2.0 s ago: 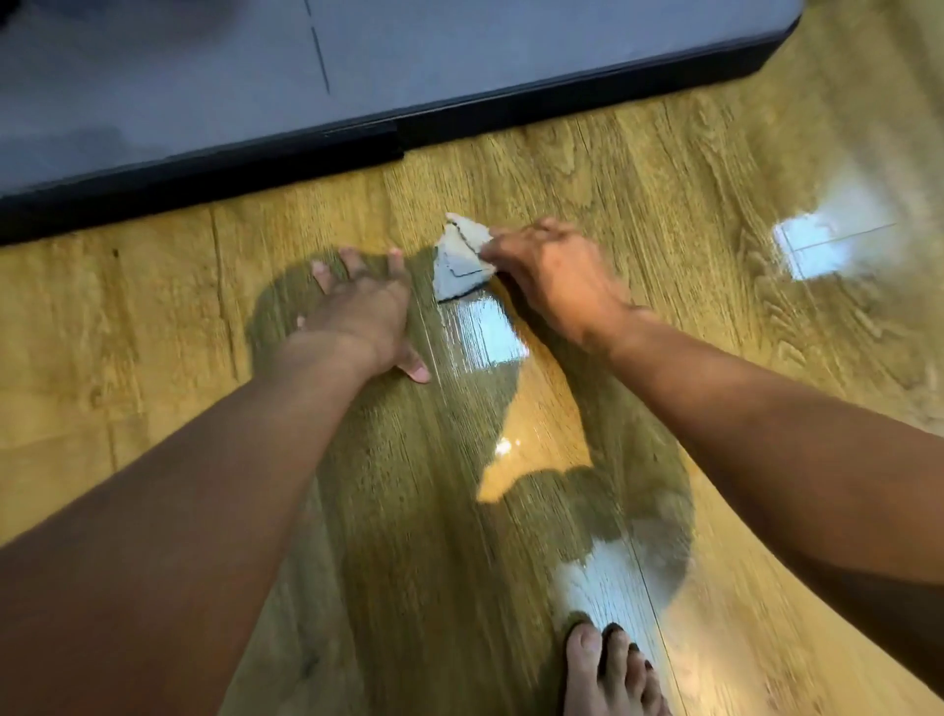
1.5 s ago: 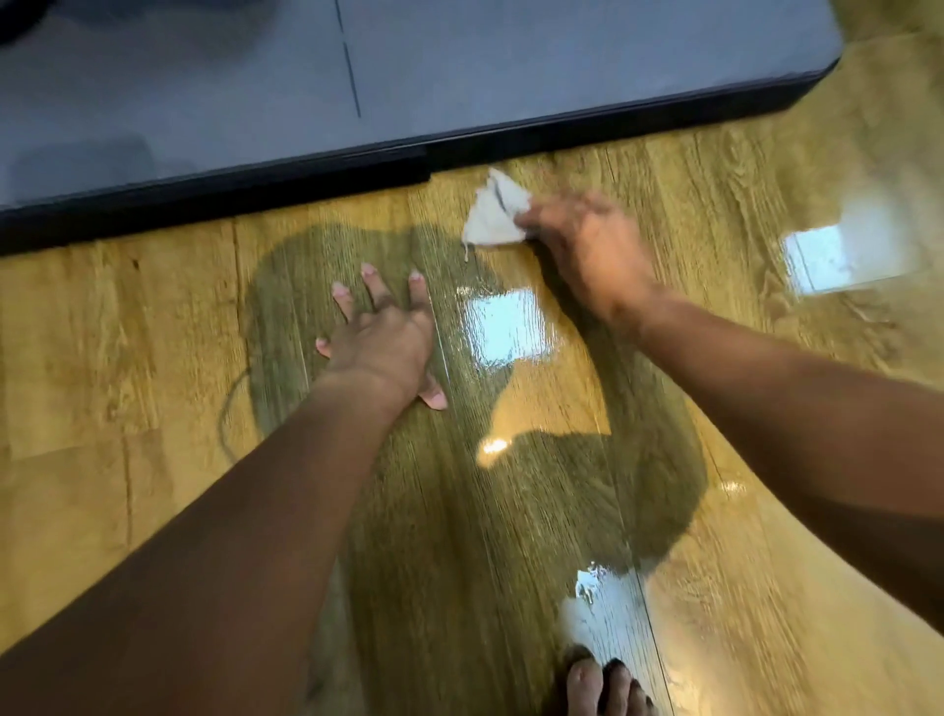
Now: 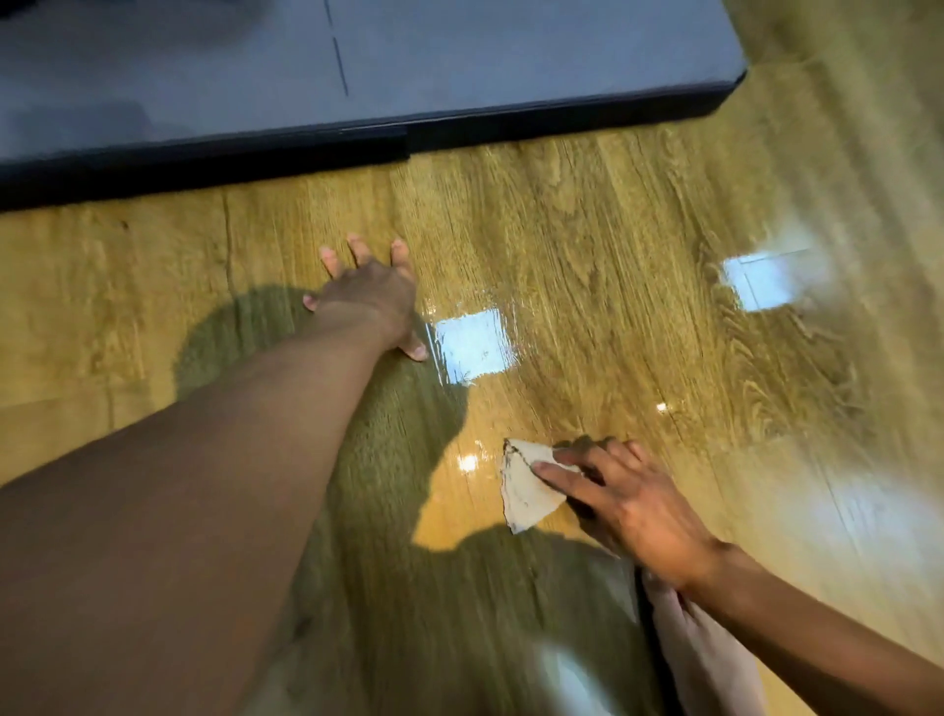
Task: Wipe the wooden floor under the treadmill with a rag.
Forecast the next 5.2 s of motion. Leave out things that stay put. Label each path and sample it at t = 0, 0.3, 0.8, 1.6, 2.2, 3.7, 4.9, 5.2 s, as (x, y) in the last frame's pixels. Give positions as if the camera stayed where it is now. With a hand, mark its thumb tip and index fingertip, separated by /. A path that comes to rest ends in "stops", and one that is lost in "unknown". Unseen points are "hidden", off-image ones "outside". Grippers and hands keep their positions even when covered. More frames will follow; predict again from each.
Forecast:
small white folded rag: (529, 484) (516, 425) (486, 315) (487, 221) (525, 280) (544, 259) (566, 292) (584, 329)
left hand: (418, 358)/(396, 234) (406, 350)/(429, 246) (455, 360)/(443, 241) (450, 367)/(440, 245) (448, 367)/(438, 244) (509, 359)/(479, 239) (508, 359)/(483, 238) (509, 356)/(497, 241)
right hand: (582, 495)/(542, 457) (562, 448)/(531, 416) (522, 327)/(497, 296) (516, 245)/(498, 213) (550, 272)/(524, 259) (573, 294)/(554, 265) (606, 339)/(583, 310) (620, 338)/(595, 311)

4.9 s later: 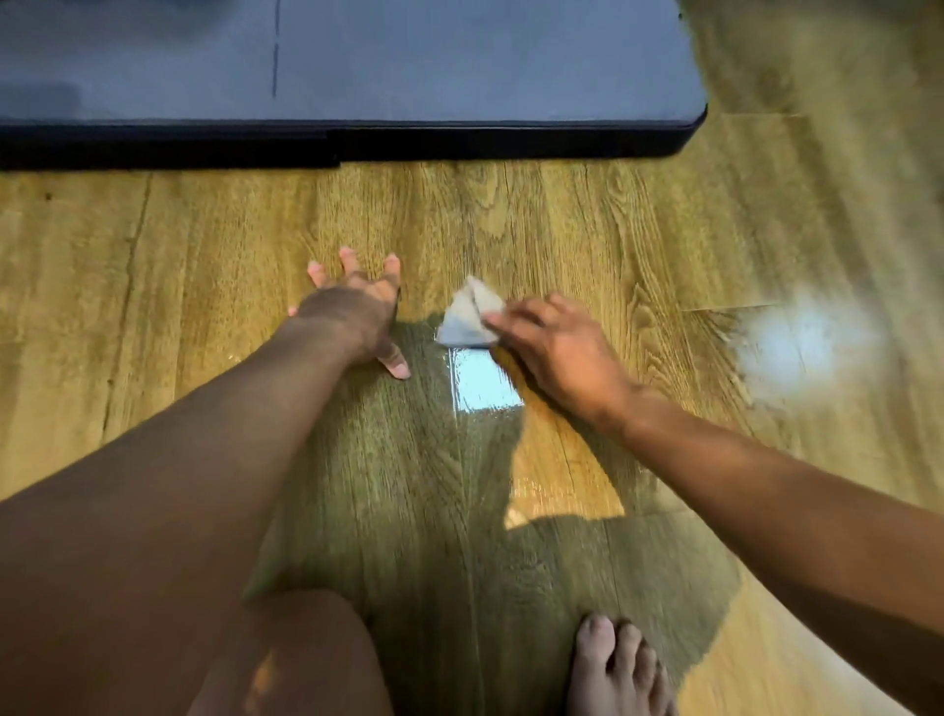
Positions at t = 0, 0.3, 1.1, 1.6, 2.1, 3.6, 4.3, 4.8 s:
small white folded rag: (470, 314) (483, 356) (488, 372) (496, 245) (518, 182) (518, 476) (531, 308) (533, 226)
left hand: (402, 378)/(397, 250) (402, 374)/(411, 255) (448, 367)/(443, 242) (442, 367)/(442, 259) (441, 365)/(445, 256) (443, 367)/(443, 247) (437, 368)/(479, 263) (436, 365)/(476, 264)
right hand: (511, 371)/(486, 336) (519, 371)/(498, 339) (523, 381)/(500, 351) (527, 243)/(514, 222) (558, 174)/(541, 157) (571, 469)/(539, 440) (573, 322)/(559, 299) (558, 263)/(547, 236)

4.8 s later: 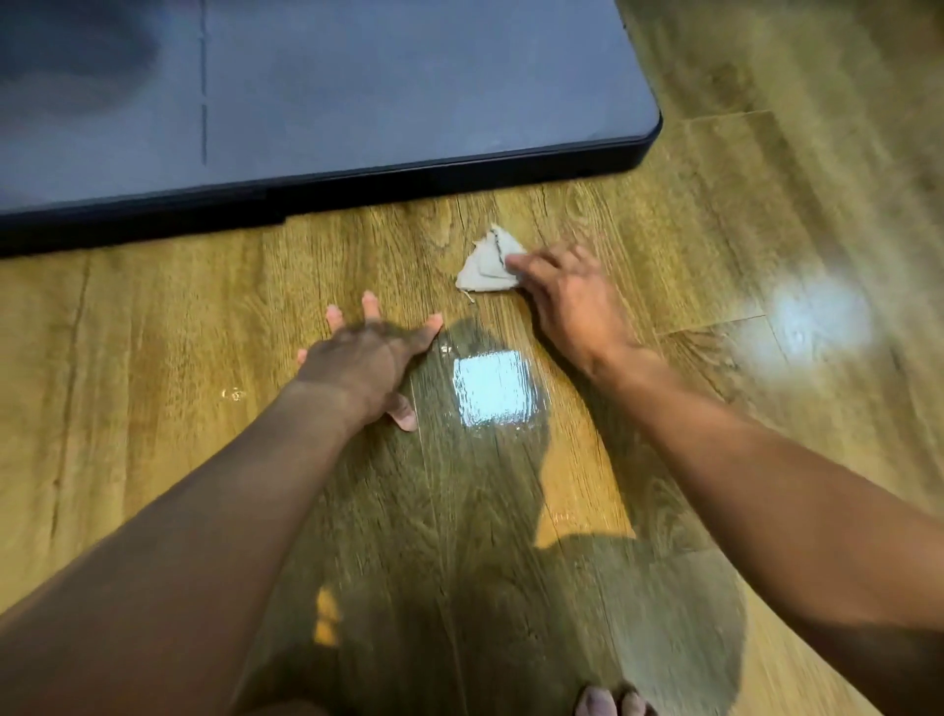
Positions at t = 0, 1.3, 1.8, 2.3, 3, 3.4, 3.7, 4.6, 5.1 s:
small white folded rag: (491, 261) (538, 420) (551, 501) (539, 365) (576, 217) (567, 338) (557, 451) (590, 375) (578, 274)
left hand: (403, 419)/(435, 308) (404, 421)/(434, 308) (413, 426)/(428, 313) (434, 387)/(432, 263) stops
right hand: (522, 297)/(507, 270) (584, 446)/(563, 415) (606, 502)/(579, 476) (582, 379)/(561, 352) (610, 230)/(596, 212) (610, 335)/(592, 312) (611, 484)/(586, 450) (642, 425)/(618, 385) (625, 297)/(606, 272)

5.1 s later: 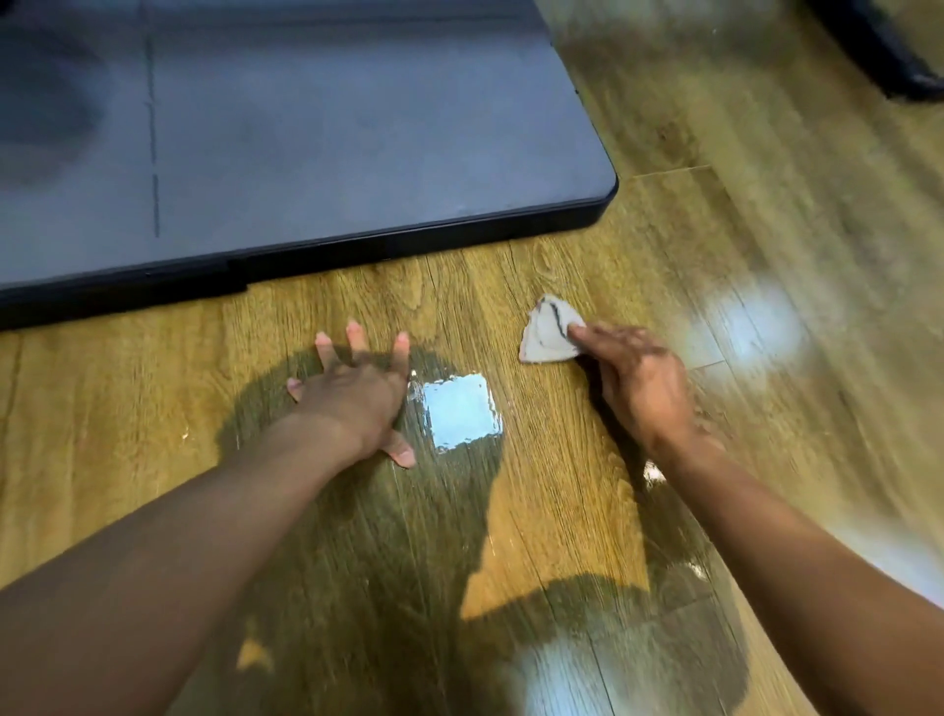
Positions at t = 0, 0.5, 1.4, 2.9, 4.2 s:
small white folded rag: (550, 331) (556, 310) (630, 522) (607, 487) (529, 347)
left hand: (411, 460)/(404, 328) (407, 460)/(401, 326) (410, 457)/(403, 330) (376, 488)/(393, 368) (373, 486)/(391, 369)
right hand: (597, 352)/(577, 329) (598, 322)/(580, 306) (691, 553)/(666, 517) (618, 524)/(609, 484) (553, 376)/(542, 343)

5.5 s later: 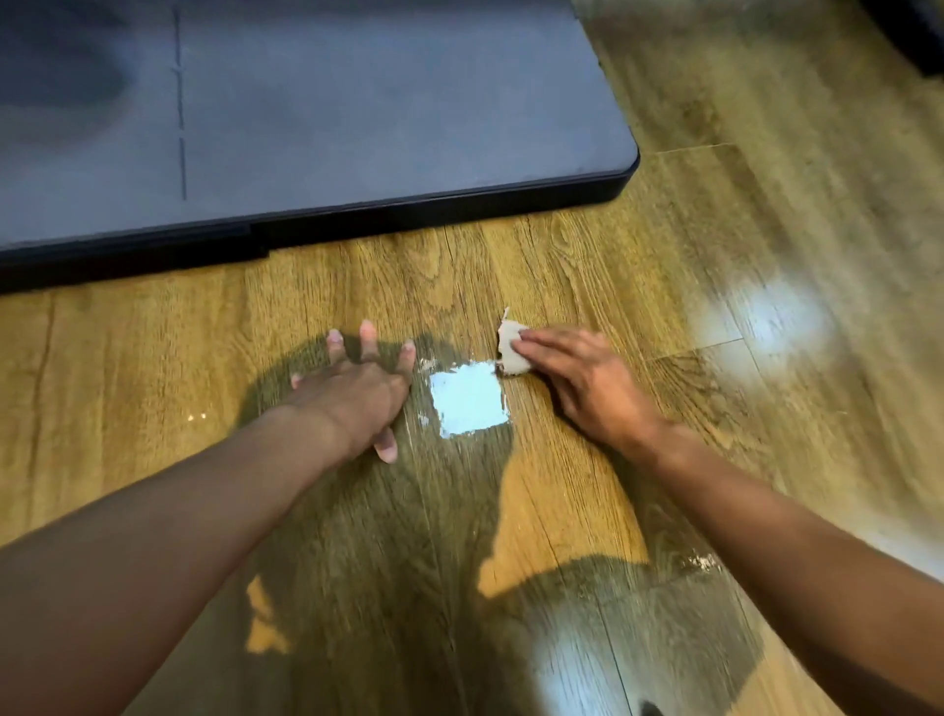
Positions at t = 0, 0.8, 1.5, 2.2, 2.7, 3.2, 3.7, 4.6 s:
small white folded rag: (513, 347) (514, 545) (462, 373) (399, 352) (367, 320) (380, 398) (395, 416) (294, 468)
left hand: (378, 439)/(407, 337) (351, 461)/(386, 346) (303, 491)/(332, 354) (301, 484)/(326, 346) (299, 486)/(324, 348) (299, 492)/(314, 349) (222, 536)/(255, 385) (211, 560)/(210, 391)
right hand: (544, 350)/(521, 325) (555, 570)/(520, 539) (497, 397)/(475, 359) (437, 355)/(414, 330) (401, 335)/(377, 310) (412, 396)/(386, 373) (417, 439)/(404, 410) (330, 483)/(299, 461)

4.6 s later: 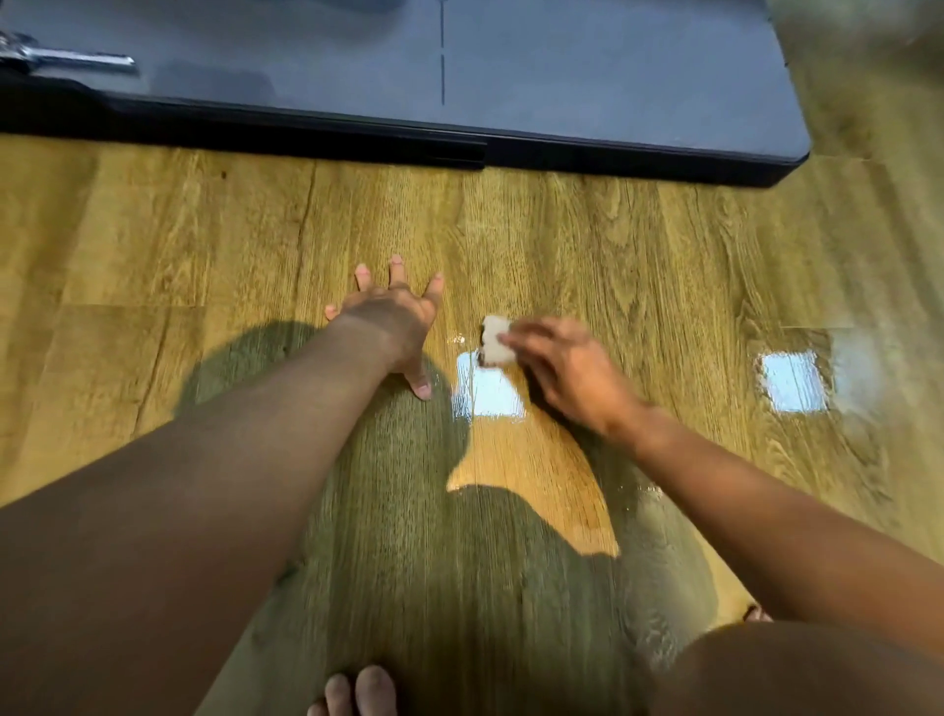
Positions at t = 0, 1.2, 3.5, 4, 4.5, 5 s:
small white folded rag: (497, 341) (473, 231) (344, 406) (344, 317) (341, 253) (333, 264)
left hand: (426, 395)/(439, 265) (428, 388)/(439, 262) (270, 426)/(276, 284) (274, 418)/(279, 285) stops
right hand: (525, 359)/(502, 336) (503, 234)/(490, 213) (385, 416)/(345, 401) (386, 325)/(342, 306) (391, 274)/(346, 236) (375, 298)/(340, 280)

